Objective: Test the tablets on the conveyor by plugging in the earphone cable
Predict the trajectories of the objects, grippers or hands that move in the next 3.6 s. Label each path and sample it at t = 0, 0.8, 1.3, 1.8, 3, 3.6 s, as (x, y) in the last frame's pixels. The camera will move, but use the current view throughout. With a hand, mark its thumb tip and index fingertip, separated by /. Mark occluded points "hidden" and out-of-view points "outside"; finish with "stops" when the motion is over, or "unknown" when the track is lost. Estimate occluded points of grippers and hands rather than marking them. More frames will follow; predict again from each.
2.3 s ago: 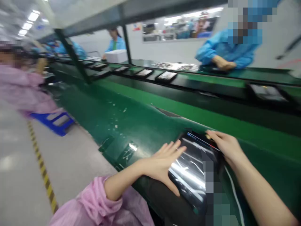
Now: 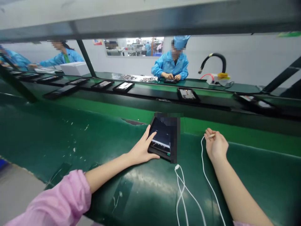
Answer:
black tablet: (163, 136) (162, 115) stops
white earphone cable: (205, 173) (203, 154) (202, 143) (203, 151) (204, 160) (204, 160)
left hand: (159, 159)/(157, 131) (155, 126)/(155, 120) (136, 122)/(136, 123) (139, 123)/(137, 124) (137, 126)/(141, 127) (137, 127)/(141, 128)

